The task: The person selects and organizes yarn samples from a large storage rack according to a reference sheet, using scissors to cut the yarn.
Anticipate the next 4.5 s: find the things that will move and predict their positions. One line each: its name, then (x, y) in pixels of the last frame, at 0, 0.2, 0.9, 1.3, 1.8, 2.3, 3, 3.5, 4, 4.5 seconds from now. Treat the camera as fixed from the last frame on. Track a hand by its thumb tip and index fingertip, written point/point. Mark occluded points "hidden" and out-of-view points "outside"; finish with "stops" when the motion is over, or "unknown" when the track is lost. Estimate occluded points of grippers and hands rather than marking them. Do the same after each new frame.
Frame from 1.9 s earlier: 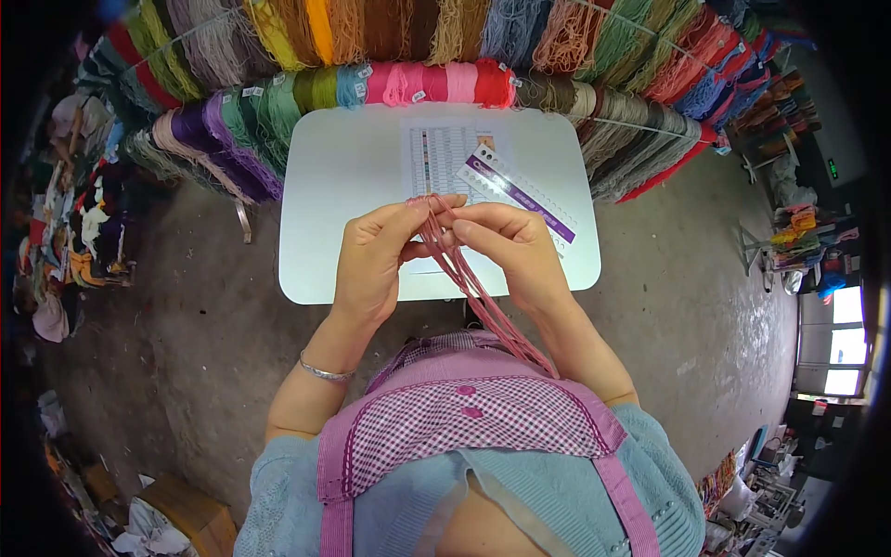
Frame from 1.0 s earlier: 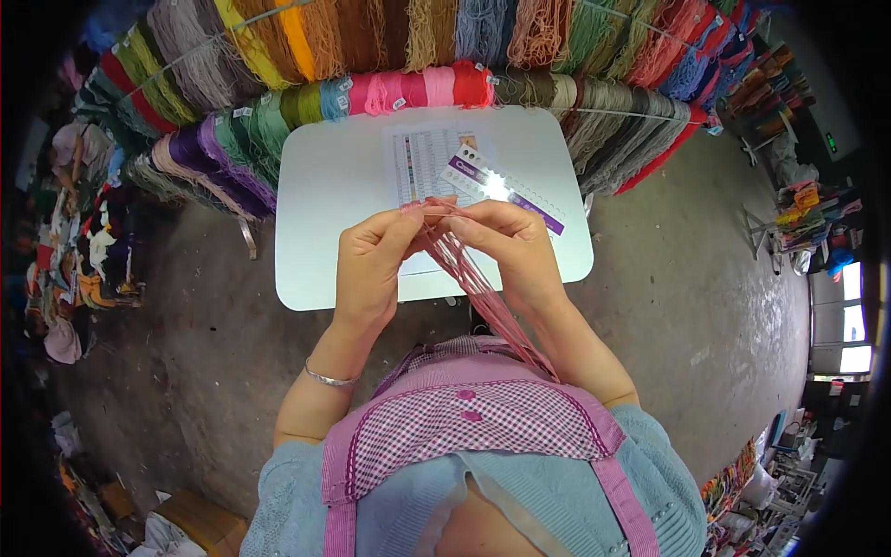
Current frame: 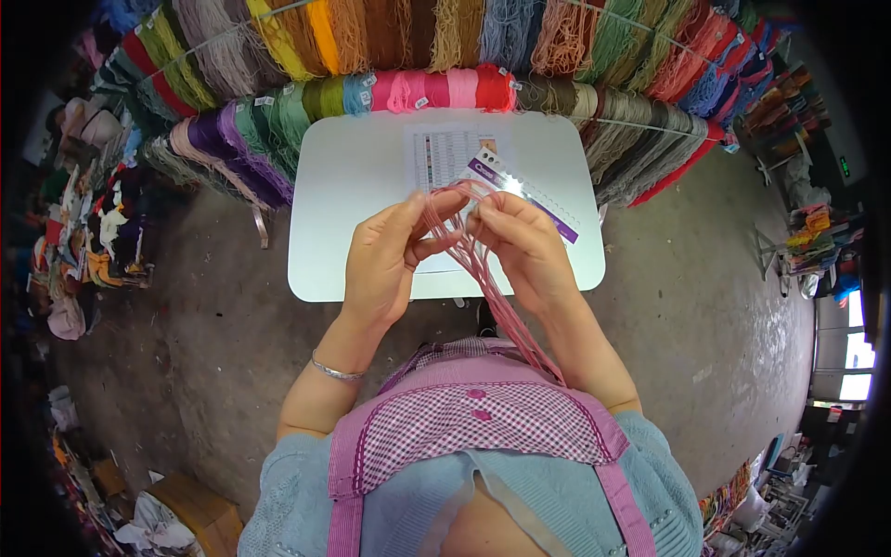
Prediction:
pink yarn bundle: (480, 272) (485, 278) (488, 279) (551, 283) (717, 182) (702, 99) (666, 46) (705, 74) outside outside
left hand: (421, 202)/(452, 196) (423, 198)/(459, 192) (401, 193)/(451, 192) (447, 115)/(475, 133) unknown
right hand: (487, 213)/(467, 205) (466, 222)/(448, 221) (480, 213)/(463, 210) (568, 199)/(554, 204) (734, 108)/(719, 86) (688, 23)/(676, 23) (705, 23)/(696, 24) outside unknown

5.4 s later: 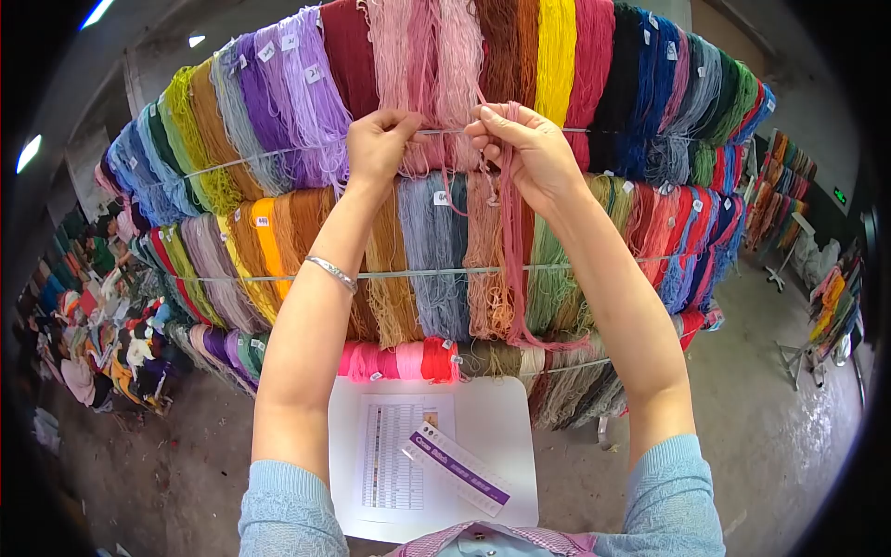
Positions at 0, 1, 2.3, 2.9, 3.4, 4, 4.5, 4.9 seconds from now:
pink yarn bundle: (512, 223) (553, 352) (498, 433) (454, 444) (519, 418) (489, 453) stops
purple and white thread organizer card: (459, 468) (459, 468) (459, 468) (457, 468) (460, 472) (468, 485) (465, 486) (468, 498)
left hand: (419, 116)/(421, 121) (419, 346)/(420, 344) (374, 432)/(384, 424) (396, 454)/(404, 455) (414, 455)/(400, 448) (420, 449)/(422, 445) (419, 452)/(424, 446) (410, 447)/(417, 446)
right hand: (490, 113)/(479, 111) (610, 357)/(606, 351) (665, 382)/(665, 386) (463, 439)/(466, 434) (567, 351)/(565, 346) (428, 442)/(429, 443) (429, 460)/(431, 448) (434, 458)/(439, 445)

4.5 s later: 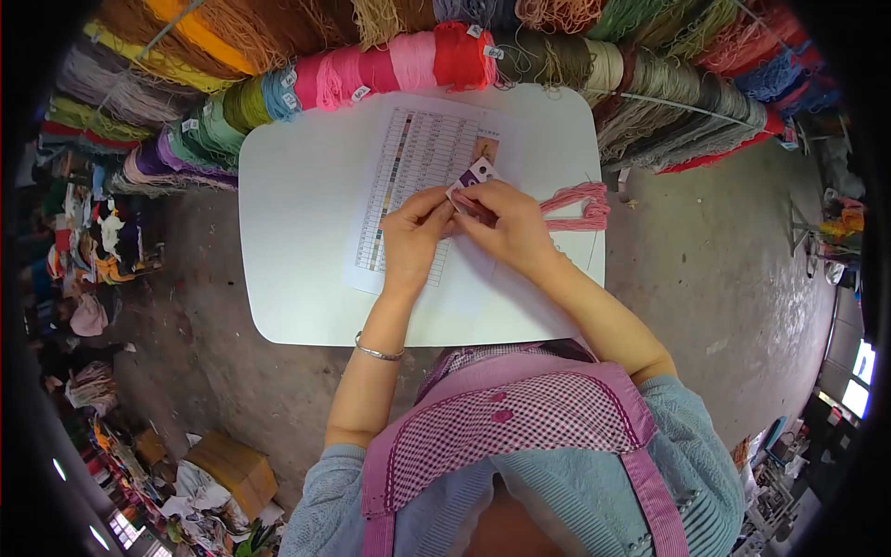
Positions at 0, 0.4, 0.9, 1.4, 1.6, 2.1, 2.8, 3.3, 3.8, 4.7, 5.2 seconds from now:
pink yarn bundle: (560, 209) (565, 212) (569, 219) (568, 219) (578, 217) (347, 233) (342, 221) (332, 215) (374, 204) (365, 213) (372, 257)
purple and white thread organizer card: (512, 251) (518, 269) (520, 271) (524, 282) (523, 276) (510, 266) (514, 265) (510, 262) (511, 263) (512, 262) (535, 250)
printed reference sheet: (425, 188) (425, 188) (425, 188) (425, 188) (425, 188) (425, 188) (425, 188) (425, 188) (425, 188) (428, 198) (452, 194)
left hand: (447, 205)/(452, 194) (432, 198)/(442, 194) (400, 212)/(418, 205) (466, 234)/(476, 216) (473, 227)/(475, 217) (251, 232)/(252, 225) (388, 243)/(381, 243) (429, 213)/(435, 191) (338, 220)/(342, 212) (309, 208)/(316, 205) (312, 234)/(314, 231)
right hand: (465, 217)/(466, 197) (473, 213)/(476, 191) (473, 209)/(473, 189) (469, 215)/(482, 190) (474, 214)/(495, 197) (470, 215)/(493, 199) (463, 225)/(482, 196) (465, 233)/(478, 193) (469, 230)/(478, 194) (472, 227)/(477, 192) (496, 213)/(503, 178)

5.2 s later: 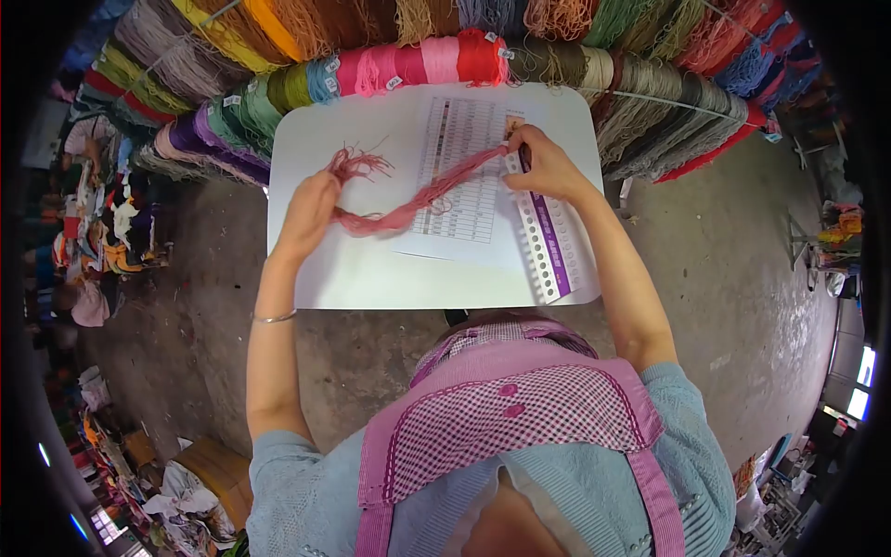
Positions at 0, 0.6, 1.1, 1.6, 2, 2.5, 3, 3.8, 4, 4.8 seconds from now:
pink yarn bundle: (397, 219) (352, 190) (312, 197) (374, 180) (374, 193) (344, 215) (305, 278) (350, 226) (366, 236) (421, 214)
purple and white thread organizer card: (544, 223) (542, 206) (532, 201) (532, 204) (529, 205) (536, 206) (538, 199) (528, 213) (527, 208) (531, 206)
left hand: (344, 192)/(346, 191) (299, 222)/(302, 235) (202, 252)/(200, 251) (375, 169)/(373, 162) (284, 167)/(290, 174) (141, 274)/(147, 276) (103, 485)/(99, 475) (459, 171)/(447, 171) (467, 168)/(470, 167) (387, 196)/(386, 209)
right hand: (510, 181)/(515, 153) (499, 169)/(504, 142) (485, 169)/(490, 145) (487, 172)/(491, 148) (487, 172)/(491, 148) (489, 170)/(493, 148) (486, 169)/(489, 147) (470, 183)/(465, 147) (485, 164)/(483, 141) (476, 140)/(487, 140)

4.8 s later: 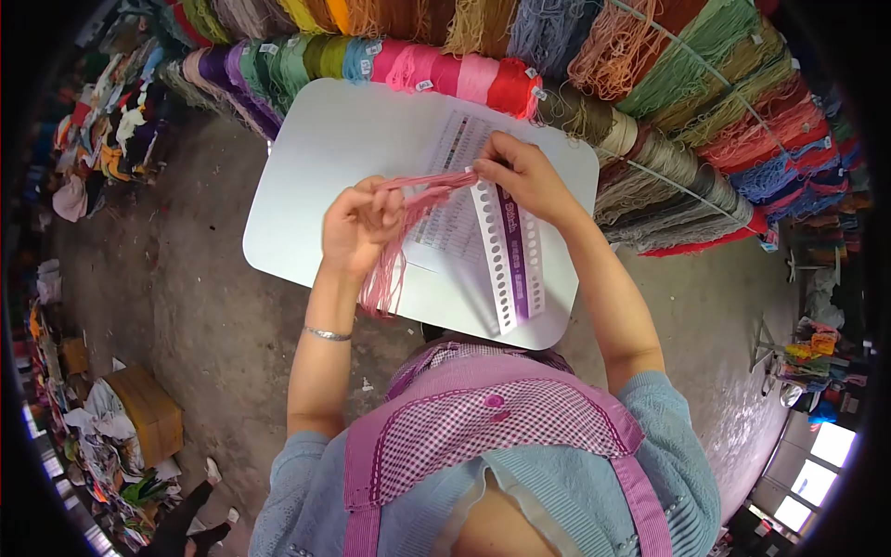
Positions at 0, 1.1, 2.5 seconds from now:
pink yarn bundle: (406, 220) (241, 326) (715, 224)
left hand: (380, 194)/(375, 205) (167, 264)/(189, 286) (433, 164)/(441, 161)
right hand: (481, 167)/(492, 171) (200, 277)/(210, 254) (656, 116)/(651, 97)

